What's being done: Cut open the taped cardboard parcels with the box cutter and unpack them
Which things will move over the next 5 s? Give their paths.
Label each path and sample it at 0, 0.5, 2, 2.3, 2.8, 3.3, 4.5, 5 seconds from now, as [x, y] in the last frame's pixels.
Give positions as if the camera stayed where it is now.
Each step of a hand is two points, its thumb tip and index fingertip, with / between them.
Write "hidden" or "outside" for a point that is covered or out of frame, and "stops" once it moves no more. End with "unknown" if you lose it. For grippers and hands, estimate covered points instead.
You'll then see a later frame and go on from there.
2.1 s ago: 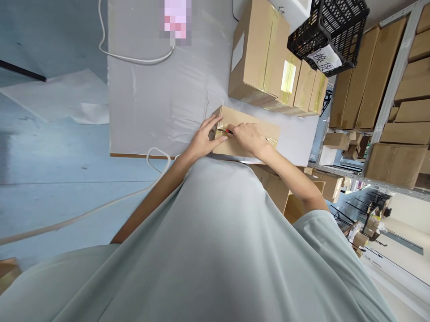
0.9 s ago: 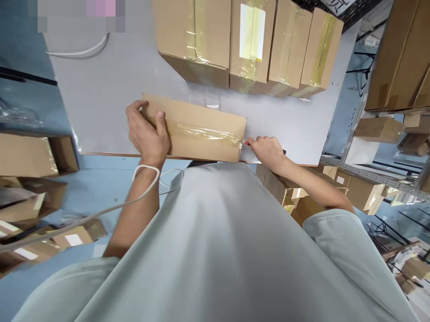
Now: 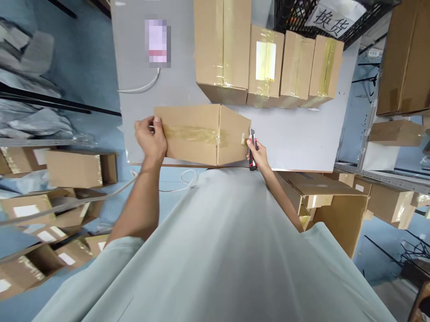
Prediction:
taped brown cardboard box: [204, 134] [236, 129] [229, 130] [229, 130] [229, 130] [232, 131] [232, 133] [237, 134]
red and black box cutter: [253, 150] [268, 131] [204, 140] [204, 143] [204, 143] [204, 161] [205, 151] [214, 162]
right hand: [248, 139]/[250, 146] [261, 133]/[268, 129] [198, 147]/[209, 135] [197, 148]/[209, 137] [197, 148]/[210, 138] [201, 170]/[210, 163] [204, 162]/[212, 154] [216, 173]/[221, 162]

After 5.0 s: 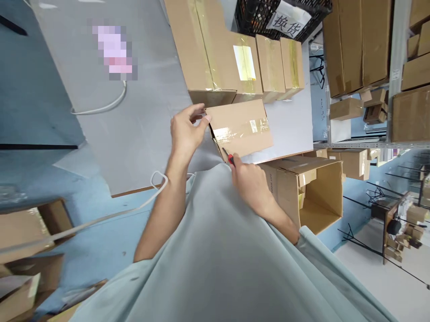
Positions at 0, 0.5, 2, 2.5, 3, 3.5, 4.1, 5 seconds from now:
taped brown cardboard box: [240, 131] [238, 126] [238, 129] [237, 128] [198, 134] [220, 137] [213, 139] [214, 138]
red and black box cutter: [230, 158] [278, 133] hidden [283, 141] [250, 141] [261, 138] [199, 144] [208, 139]
left hand: [209, 118]/[206, 105] [263, 129]/[266, 122] [263, 129]/[265, 121] [258, 132]/[260, 124] [189, 145]/[186, 130] [198, 149]/[186, 136] [200, 154]/[188, 132] [198, 152]/[186, 132]
right hand: [236, 166]/[234, 157] [279, 135]/[274, 128] unknown

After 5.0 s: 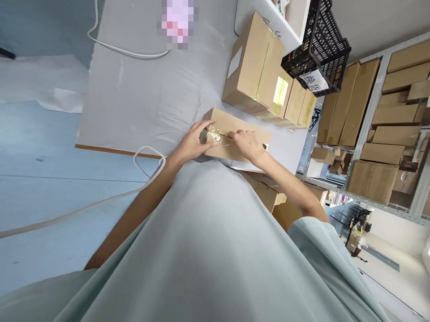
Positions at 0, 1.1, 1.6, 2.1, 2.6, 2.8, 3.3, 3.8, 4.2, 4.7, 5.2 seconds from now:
taped brown cardboard box: [236, 138] [235, 140] [228, 139] [231, 138] [256, 144] [259, 143] [260, 143] [260, 143] [260, 143] stops
red and black box cutter: [234, 136] [287, 154] [285, 155] [278, 151] [282, 147] [287, 151] [255, 148] [249, 148] [251, 152] [251, 166] [288, 159]
left hand: [218, 143]/[214, 121] [219, 130]/[214, 121] [212, 125]/[206, 118] [198, 115]/[188, 118] [231, 125]/[230, 118] [247, 127]/[247, 120] [247, 128]/[248, 122] [249, 129]/[248, 124] [248, 131]/[249, 126] [247, 132]/[248, 127] [252, 133]/[255, 122]
right hand: [238, 139]/[233, 139] [276, 154]/[268, 152] [272, 153]/[266, 151] [267, 150]/[261, 147] [279, 151]/[278, 143] [284, 152]/[283, 145] [249, 150]/[248, 144] [251, 153]/[247, 155] [252, 156]/[249, 160] [249, 166]/[248, 169] [280, 158]/[275, 159]

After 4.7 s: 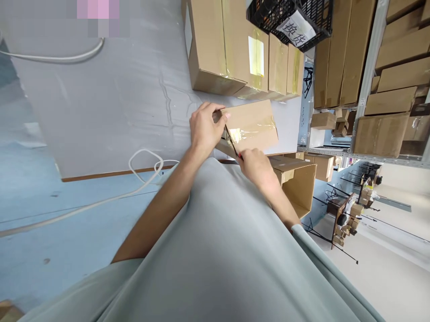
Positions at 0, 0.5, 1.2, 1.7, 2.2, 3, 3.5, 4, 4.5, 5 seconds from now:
taped brown cardboard box: [248, 128] [251, 129] [249, 128] [248, 128] [248, 125] [246, 132] [209, 136] [217, 123] [217, 131] [212, 132]
red and black box cutter: [240, 157] [279, 139] [282, 134] [280, 130] [279, 131] [272, 137] [271, 134] stops
left hand: [228, 117]/[227, 111] [233, 117]/[233, 103] [271, 120]/[261, 116] [269, 125]/[265, 115] [270, 122]/[264, 116] [233, 126]/[213, 108] [177, 130]/[156, 114] [168, 116]/[174, 113] [191, 133]/[188, 122] [199, 160]/[180, 143]
right hand: [240, 155]/[241, 158] [271, 138]/[267, 140] [273, 136]/[266, 133] [271, 133]/[265, 135] [271, 142]/[264, 143] [270, 133]/[272, 131] unknown

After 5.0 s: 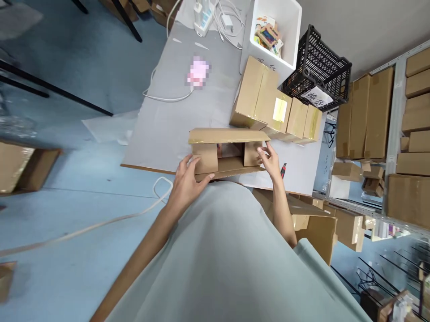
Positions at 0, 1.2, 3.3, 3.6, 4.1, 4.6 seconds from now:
taped brown cardboard box: [228, 154] [245, 145] [249, 146] [256, 142] stops
flat peach packet with colorful picture: hidden [232, 138] [230, 141] [254, 147] [272, 139] [284, 142]
left hand: [211, 175]/[203, 158] [222, 144]/[230, 121] [216, 146]/[225, 133] [256, 145]/[255, 147] [282, 134]/[270, 134] [298, 157]/[299, 154]
right hand: [258, 148]/[259, 142] [264, 168]/[260, 166] [233, 151]/[235, 152] [260, 146]/[260, 144] [288, 141]/[286, 131] [287, 138]/[266, 136]

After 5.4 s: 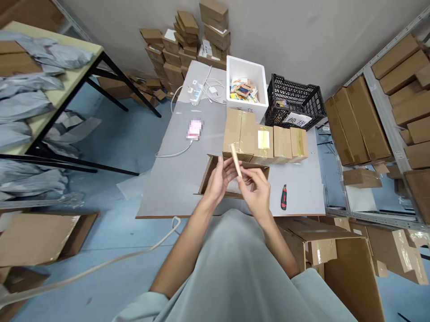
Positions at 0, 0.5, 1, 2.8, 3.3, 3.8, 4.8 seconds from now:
taped brown cardboard box: [232, 178] [232, 178] [232, 178] [233, 184] [183, 214] outside outside
flat peach packet with colorful picture: [236, 162] [233, 168] [245, 176] hidden hidden hidden hidden
left hand: [223, 155]/[239, 159] [229, 161]/[242, 161] [240, 179]/[236, 180] [199, 176]/[203, 183] [107, 249]/[137, 235] outside outside
right hand: [239, 177]/[235, 170] [231, 188]/[225, 180] [261, 177]/[256, 171] [259, 186]/[252, 188] [221, 192]/[216, 197] outside/[45, 281] outside

